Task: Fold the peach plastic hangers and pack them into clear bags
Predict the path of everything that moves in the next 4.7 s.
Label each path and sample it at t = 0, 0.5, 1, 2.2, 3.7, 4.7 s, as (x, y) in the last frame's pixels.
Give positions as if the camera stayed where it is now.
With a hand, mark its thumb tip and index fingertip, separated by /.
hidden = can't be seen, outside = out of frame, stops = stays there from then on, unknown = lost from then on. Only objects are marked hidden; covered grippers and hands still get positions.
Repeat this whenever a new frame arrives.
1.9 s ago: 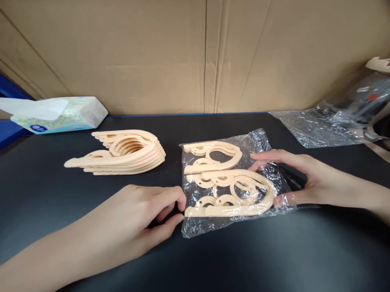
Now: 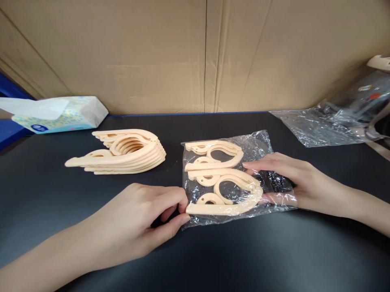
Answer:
clear plastic bag: (235, 180) (235, 180) (243, 181) stops
peach folding hanger: (118, 148) (118, 148) (118, 148) (120, 145) (235, 186) (240, 187)
right hand: (260, 200)/(241, 167) (258, 195)/(239, 167) (267, 178)/(251, 152) (272, 162)/(257, 149) (271, 187)/(250, 151) (273, 185)/(251, 153)

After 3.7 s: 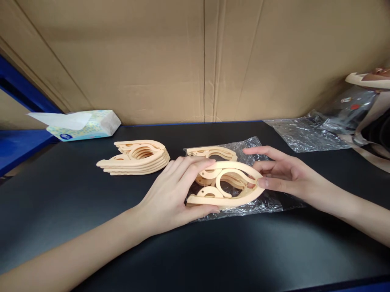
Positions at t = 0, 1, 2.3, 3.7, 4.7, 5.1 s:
peach folding hanger: (227, 183) (230, 183) (230, 191) (267, 165) (243, 171) (238, 171)
left hand: (219, 207)/(217, 163) (216, 202)/(212, 161) (219, 210)/(221, 170) (202, 184)/(201, 159) stops
right hand: (254, 182)/(239, 154) (255, 181)/(241, 156) (243, 211)/(234, 180) (275, 175)/(259, 148) (259, 183)/(248, 142) (263, 178)/(250, 142)

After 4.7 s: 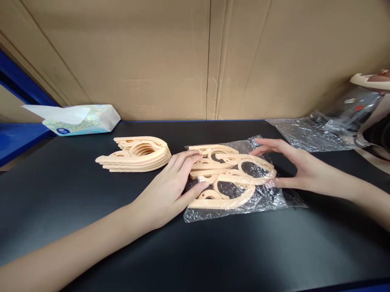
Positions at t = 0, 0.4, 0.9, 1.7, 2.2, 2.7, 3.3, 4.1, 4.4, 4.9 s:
clear plastic bag: (238, 178) (237, 178) (236, 179) (235, 180) (235, 180) (235, 179) (236, 178) (239, 173) (239, 173) (226, 179)
peach folding hanger: (246, 170) (242, 169) (230, 170) (222, 174) (220, 174) (220, 171) (220, 172) (220, 172) (220, 172) (220, 176)
left hand: (207, 182)/(204, 159) (205, 182)/(204, 158) (207, 183)/(212, 160) (212, 187)/(211, 158) (213, 191)/(212, 158) (212, 186)/(211, 158) (214, 198)/(218, 162) (280, 245)/(266, 192) (279, 247)/(267, 195) (266, 263)/(272, 221)
right hand: (263, 182)/(252, 141) (267, 177)/(255, 140) (261, 174)/(250, 144) (250, 178)/(241, 154) (248, 183)/(242, 156) (249, 176)/(243, 153) (262, 151)/(263, 135) (272, 162)/(260, 131) (270, 155)/(256, 128) (237, 166)/(217, 157)

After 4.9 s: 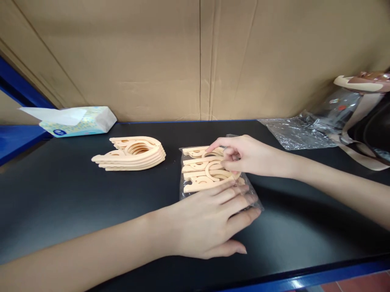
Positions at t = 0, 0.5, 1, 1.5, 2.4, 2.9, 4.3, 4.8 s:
clear plastic bag: (216, 176) (211, 174) (210, 173) (211, 173) (211, 173) (211, 173) (206, 136) (204, 127)
peach folding hanger: (212, 187) (213, 187) (214, 187) (214, 187) (215, 188) (214, 188) (205, 144) (203, 135)
peach folding hanger: (211, 173) (206, 172) (206, 171) (206, 171) (206, 169) (206, 169) (203, 134) (202, 126)
left hand: (249, 250)/(257, 213) (235, 198)/(240, 196) (239, 208)/(241, 206) (232, 200)/(239, 192) (229, 199)/(234, 180) (229, 198)/(233, 177) (215, 150)/(219, 142) (216, 151)/(217, 134)
right hand: (226, 163)/(208, 155) (221, 164)/(203, 157) (217, 169)/(208, 158) (214, 169)/(209, 151) (216, 164)/(206, 159) (216, 163)/(207, 157) (240, 148)/(231, 146) (241, 151)/(234, 154)

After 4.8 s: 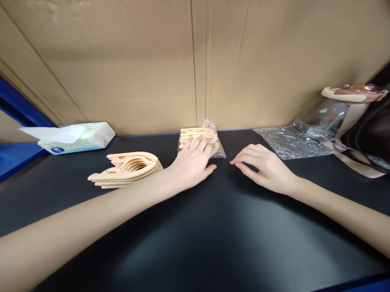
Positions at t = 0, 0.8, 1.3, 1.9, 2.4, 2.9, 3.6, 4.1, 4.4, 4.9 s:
clear plastic bag: (291, 141) (284, 141) (283, 161) (230, 209) (236, 211) (234, 213) (231, 216) (233, 226) (233, 225) (230, 221)
left hand: (213, 164)/(214, 147) (193, 210)/(202, 190) (192, 210)/(203, 191) (173, 190)/(188, 192) (172, 190)/(186, 192) (172, 190)/(185, 184) (191, 200)/(191, 184) (189, 206)/(195, 185) (196, 237)/(198, 186) (193, 230)/(197, 183)
right hand: (238, 164)/(231, 167) (278, 143)/(283, 149) (270, 165)/(286, 175) (237, 247)/(222, 240) outside/(212, 281) outside/(212, 289) (243, 282)/(215, 256) (245, 182)/(252, 184) (245, 183)/(252, 183) (240, 177)/(250, 181)

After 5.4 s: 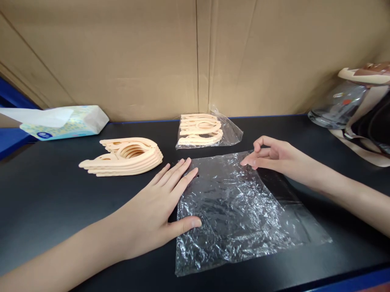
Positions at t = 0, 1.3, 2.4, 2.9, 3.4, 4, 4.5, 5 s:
right hand: (247, 162)/(259, 155) (245, 166)/(256, 157) (250, 177)/(254, 164) (256, 192)/(260, 179) (262, 198)/(267, 189) (258, 189)/(261, 179) (250, 174)/(256, 160) (248, 171)/(254, 157)

